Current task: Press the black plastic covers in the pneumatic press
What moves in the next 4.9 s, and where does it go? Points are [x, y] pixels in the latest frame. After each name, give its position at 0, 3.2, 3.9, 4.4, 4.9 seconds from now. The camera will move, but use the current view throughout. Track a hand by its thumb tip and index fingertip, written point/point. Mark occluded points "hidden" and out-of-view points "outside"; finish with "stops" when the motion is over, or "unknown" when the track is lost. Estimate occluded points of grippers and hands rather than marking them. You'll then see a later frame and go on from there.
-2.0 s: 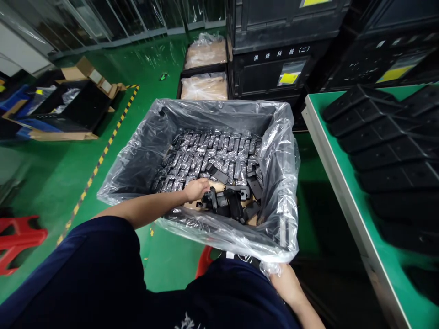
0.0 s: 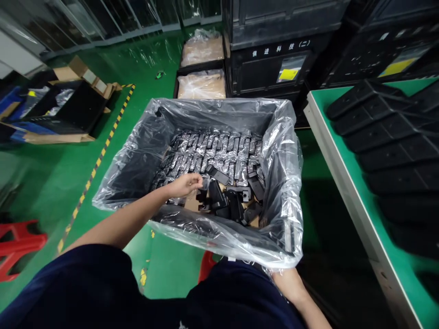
clear plastic film strip: [200, 183] [171, 184] [171, 163] [166, 188] [168, 187]
left hand: [202, 183]/[199, 184] [188, 172]/[184, 175] [168, 150]/[166, 152] [174, 176]/[172, 174] [182, 174]/[179, 175]

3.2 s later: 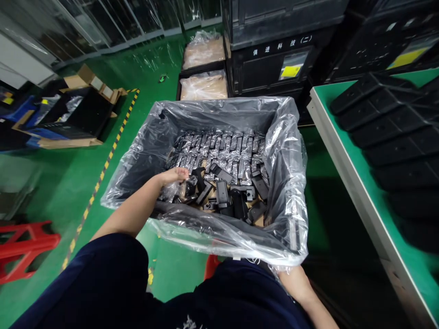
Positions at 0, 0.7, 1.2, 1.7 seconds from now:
clear plastic film strip: [176, 186] [175, 164] [170, 190] [173, 188]
left hand: [192, 174]/[187, 176] [172, 152]/[169, 154] [178, 177]/[176, 175] [185, 175]/[183, 176]

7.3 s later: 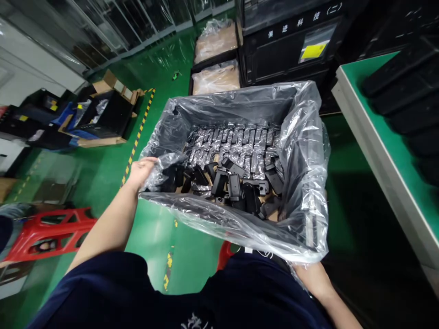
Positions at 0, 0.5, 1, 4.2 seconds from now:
clear plastic film strip: [162, 168] [187, 188] [180, 180] hidden
left hand: [160, 169]/[157, 168] [196, 183]/[194, 181] [183, 176]/[179, 179] [207, 197]/[203, 195]

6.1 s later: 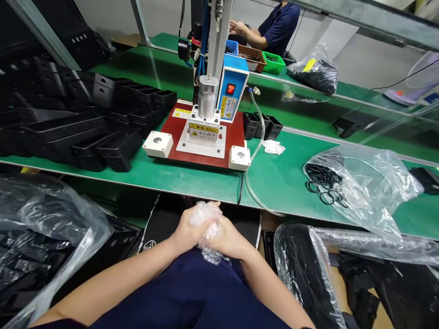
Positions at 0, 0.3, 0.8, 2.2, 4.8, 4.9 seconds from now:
crumpled clear plastic film wad: [209, 228] [204, 219] [203, 224] [187, 231] [192, 219] [194, 219]
left hand: [215, 215]/[218, 208] [202, 198]/[202, 198] [207, 202]/[204, 204] [192, 210]/[188, 208] [190, 215]/[193, 214] [190, 217]/[192, 220]
right hand: [198, 238]/[198, 214] [239, 221]/[231, 204] [245, 215]/[243, 208] [217, 212]/[220, 217] [196, 222]/[200, 219] [197, 220]/[203, 218]

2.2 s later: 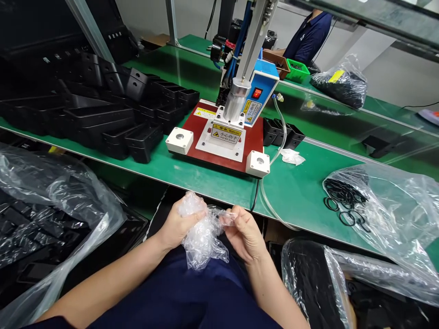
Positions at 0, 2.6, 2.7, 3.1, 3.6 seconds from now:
crumpled clear plastic film wad: [202, 233] [203, 220] [205, 220] [205, 224] [207, 226]
left hand: [208, 212]/[204, 209] [202, 215]/[204, 215] [201, 217]/[203, 221] [202, 220]/[205, 224] [204, 223]/[211, 221]
right hand: [236, 218]/[236, 224] [206, 223]/[211, 221] [208, 222]/[213, 221] [208, 224]/[214, 217] [208, 224]/[215, 222]

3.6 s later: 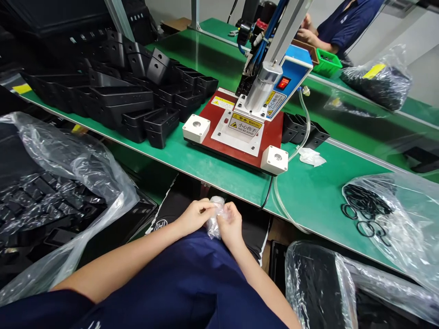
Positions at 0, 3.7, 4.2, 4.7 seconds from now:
left hand: [213, 214]/[220, 213] [69, 181]/[66, 188] [84, 179]/[81, 178] [51, 175]/[61, 163]

